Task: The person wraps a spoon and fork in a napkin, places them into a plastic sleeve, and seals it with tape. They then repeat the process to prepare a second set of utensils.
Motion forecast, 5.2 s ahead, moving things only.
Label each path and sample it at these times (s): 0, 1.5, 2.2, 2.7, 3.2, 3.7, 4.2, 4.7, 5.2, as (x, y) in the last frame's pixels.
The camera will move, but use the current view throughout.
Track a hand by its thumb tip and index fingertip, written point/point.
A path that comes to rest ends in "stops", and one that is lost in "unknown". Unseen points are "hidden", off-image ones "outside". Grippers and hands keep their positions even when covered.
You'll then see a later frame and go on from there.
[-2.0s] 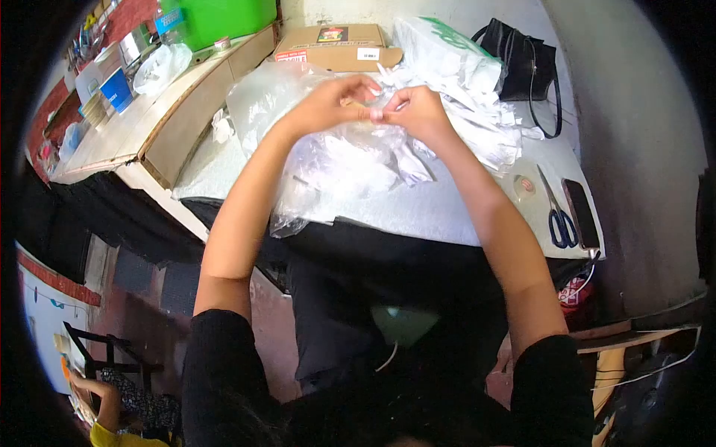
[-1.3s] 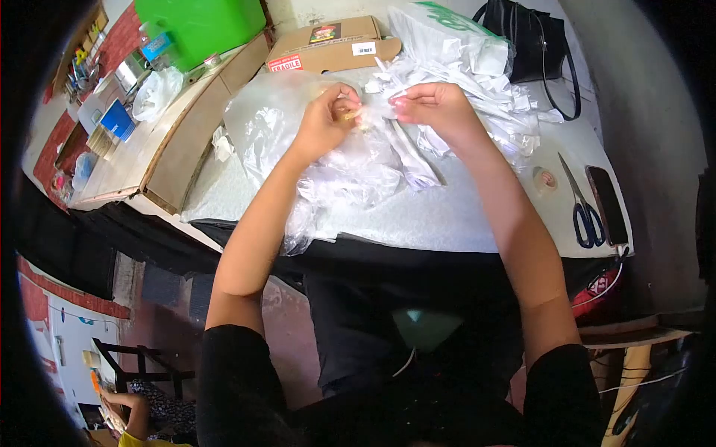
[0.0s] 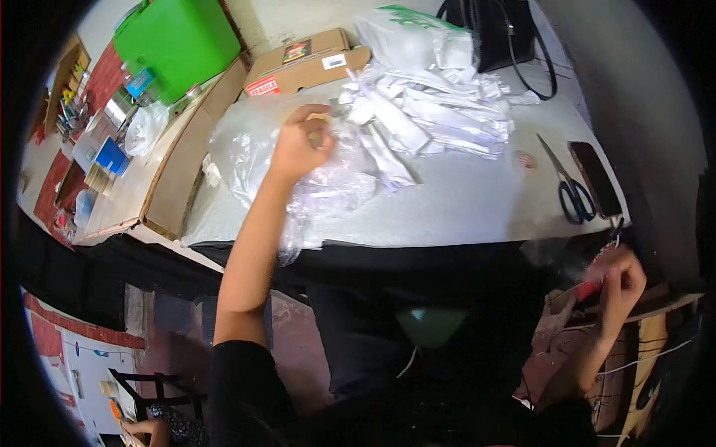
clear plastic sleeve: (556, 259) (372, 307) (302, 253) (294, 238) hidden hidden hidden hidden hidden
small clear plastic bag: (336, 173) (336, 173) (346, 143) (345, 143) (356, 175) (375, 165) (451, 169) (513, 162) (450, 165)
left hand: (325, 134)/(325, 129) (360, 293)/(349, 270) (295, 254)/(291, 239) (273, 226)/(282, 225) (346, 200)/(329, 191) (347, 201)/(324, 188) (449, 211)/(422, 158) (458, 204)/(460, 190) (405, 202)/(408, 181)
right hand: (609, 265)/(609, 275) (384, 184)/(379, 149) (391, 152)/(386, 123) (392, 151)/(382, 148) (384, 188)/(392, 178) (404, 144)/(413, 141) (491, 189)/(480, 193) (554, 173)/(541, 174) (613, 246)/(607, 257)

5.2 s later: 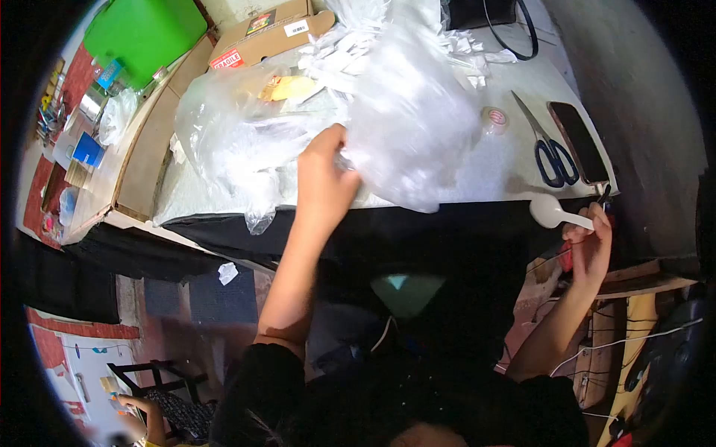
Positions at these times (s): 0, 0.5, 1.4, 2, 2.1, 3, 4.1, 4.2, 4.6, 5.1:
clear plastic sleeve: hidden hidden hidden hidden hidden (300, 268) hidden hidden (238, 283) (285, 300)
white plastic spoon: (557, 215) (545, 222) hidden hidden hidden hidden (375, 251) (343, 249) (250, 257) (304, 286)
small clear plastic bag: (408, 121) (175, 57) (157, 50) (215, 62) stops
wrapped utensil set: hidden hidden (386, 152) (329, 74) (344, 96) stops
left hand: (356, 161)/(357, 138) (193, 70)/(249, 96) (182, 86)/(179, 83) (193, 93)/(166, 69) (189, 145)/(168, 114) (292, 242)/(298, 222) (386, 272)/(403, 264) (339, 267)/(358, 246) (247, 260)/(263, 258) (298, 293)/(314, 292)
right hand: (598, 213)/(591, 226) (590, 227)/(582, 233) (392, 174)/(405, 156) (322, 81)/(320, 43) (332, 68)/(336, 28) (327, 93)/(321, 81) (410, 284)/(400, 267) (384, 274)/(371, 261) (374, 39)/(365, 41) (430, 1)/outside

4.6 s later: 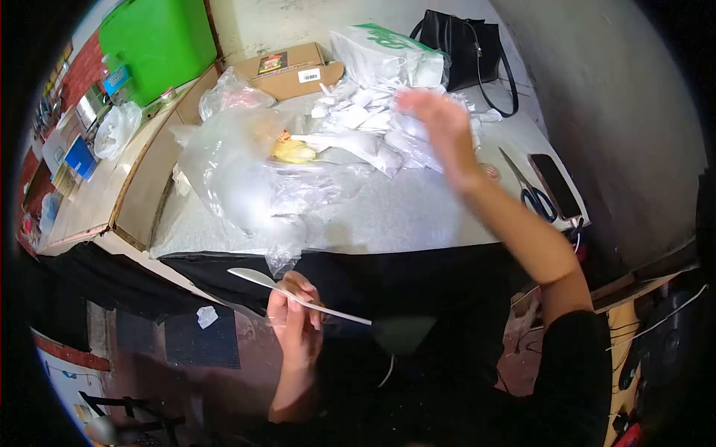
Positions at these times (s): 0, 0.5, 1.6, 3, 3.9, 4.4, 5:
clear plastic sleeve: (280, 322) (316, 340) hidden (426, 313) (415, 309) hidden hidden
white plastic spoon: (293, 296) (336, 325) (343, 317) (460, 292) (459, 277) (454, 283) (434, 285)
white paper napkin: hidden hidden (436, 69) (465, 300) (438, 287) (438, 293) (424, 289)
left hand: (293, 299)/(305, 297) (331, 332)/(345, 330) (337, 320)/(352, 323) (455, 306)/(454, 306) (445, 298)/(422, 257) (444, 295)/(436, 273) (438, 296)/(431, 281)
right hand: (414, 105)/(404, 105) (436, 65)/(438, 58) (450, 74)/(456, 78) (482, 265)/(487, 259) (461, 301)/(456, 298) (459, 307)/(456, 302) (444, 309)/(451, 290)

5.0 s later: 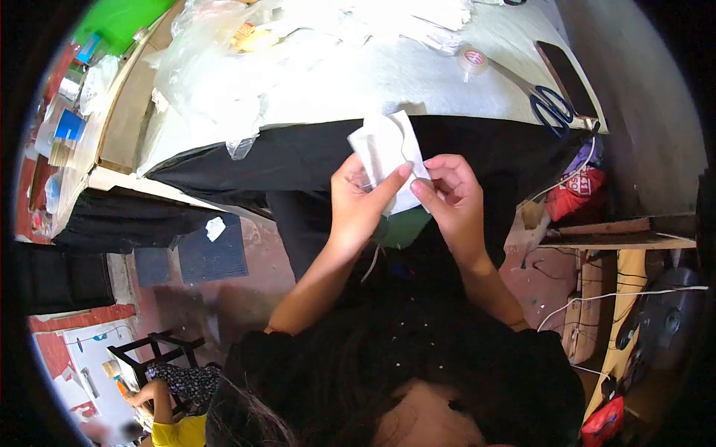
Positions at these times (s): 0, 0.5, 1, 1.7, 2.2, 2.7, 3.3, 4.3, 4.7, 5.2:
clear plastic sleeve: hidden (260, 201) (242, 203) (300, 195) (312, 190) (365, 204) (373, 211) (376, 214) (379, 214) (382, 210)
white plastic spoon: (401, 156) (282, 172) (261, 171) (292, 133) (306, 122) hidden hidden hidden hidden hidden
white plastic fork: hidden hidden hidden hidden (404, 28) (374, 121) (387, 118) (378, 130) (382, 130) (391, 125)
white paper napkin: (388, 160) (280, 175) (261, 176) (278, 132) (290, 120) (365, 127) (380, 139) (371, 144) (376, 144) (380, 146)
knotted clear bag of forks: (266, 87) (266, 87) (278, 82) (297, 67) (312, 67) stops
left hand: (404, 169)/(397, 151) (287, 175)/(277, 165) (265, 176)/(254, 165) (265, 117)/(256, 100) (282, 106)/(278, 96) (374, 133)/(362, 113) (392, 139)/(388, 128) (391, 144)/(380, 133) (391, 148)/(379, 133) (306, 140)/(357, 119)
right hand: (414, 187)/(425, 166) (296, 75)/(285, 62) (316, 64)/(317, 57) (345, 60)/(342, 50) (434, 32)/(435, 41) (413, 161)/(411, 147) (417, 162)/(418, 146) (412, 176)/(416, 160) (412, 175)/(419, 163) (416, 174)/(425, 167)

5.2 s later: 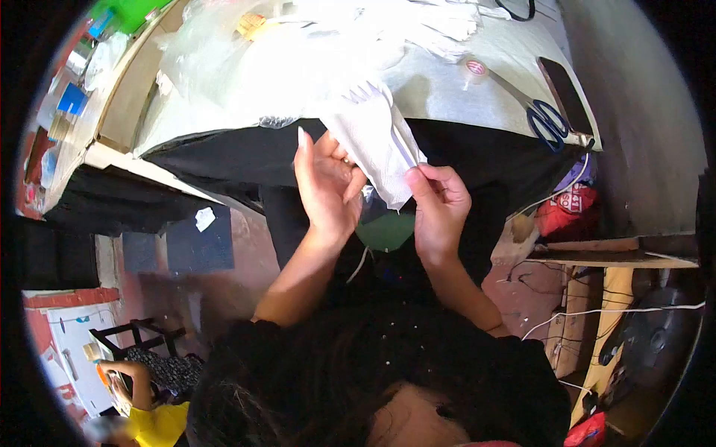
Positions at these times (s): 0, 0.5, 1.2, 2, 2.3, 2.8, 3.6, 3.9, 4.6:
clear plastic sleeve: (374, 207) (371, 206) (323, 140) (350, 159) (356, 166) (377, 154) (435, 176) (433, 178) (415, 182)
white plastic fork: (389, 125) (381, 123) (366, 119) (389, 153) (395, 170) (425, 161) hidden hidden hidden
white paper napkin: (377, 145) (391, 157) (391, 129) (403, 164) (408, 181) (428, 171) (528, 108) (527, 117) (479, 109)
left hand: (306, 132)/(357, 116) (361, 135)/(369, 121) (372, 113)/(366, 103) (399, 150)/(396, 136) (403, 162)/(404, 150) (419, 160)/(412, 124) (435, 179)/(435, 159) (440, 182)/(430, 158) (438, 189)/(433, 164)
right hand: (410, 175)/(419, 169) (413, 190)/(422, 183) (442, 180)/(476, 141) (424, 189)/(436, 133) (418, 206)/(420, 192) (429, 197)/(427, 187) (532, 118)/(536, 98) (520, 129)/(528, 106) (468, 131)/(471, 111)

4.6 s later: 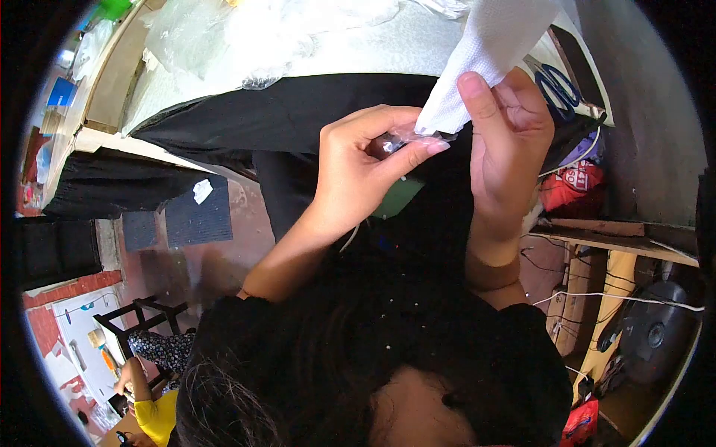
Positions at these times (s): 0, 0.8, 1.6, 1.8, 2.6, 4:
clear plastic sleeve: (408, 140) (404, 132) (392, 153) (390, 153) (389, 158) (390, 147)
white plastic fork: hidden (496, 75) (491, 84) (479, 83) (458, 93) (418, 113)
white paper napkin: (481, 56) (482, 79) (475, 92) (463, 91) (446, 103) (412, 117)
left hand: (435, 148)/(429, 120) (422, 122)/(409, 94) (407, 140)/(403, 126) (412, 138)/(409, 123) (414, 135)/(409, 117) (413, 122)/(413, 101)
right hand: (467, 79)/(471, 58) (474, 91)/(479, 62) (461, 104)/(471, 71) (443, 107)/(452, 81) (426, 121)/(431, 89) (432, 109)/(444, 82)

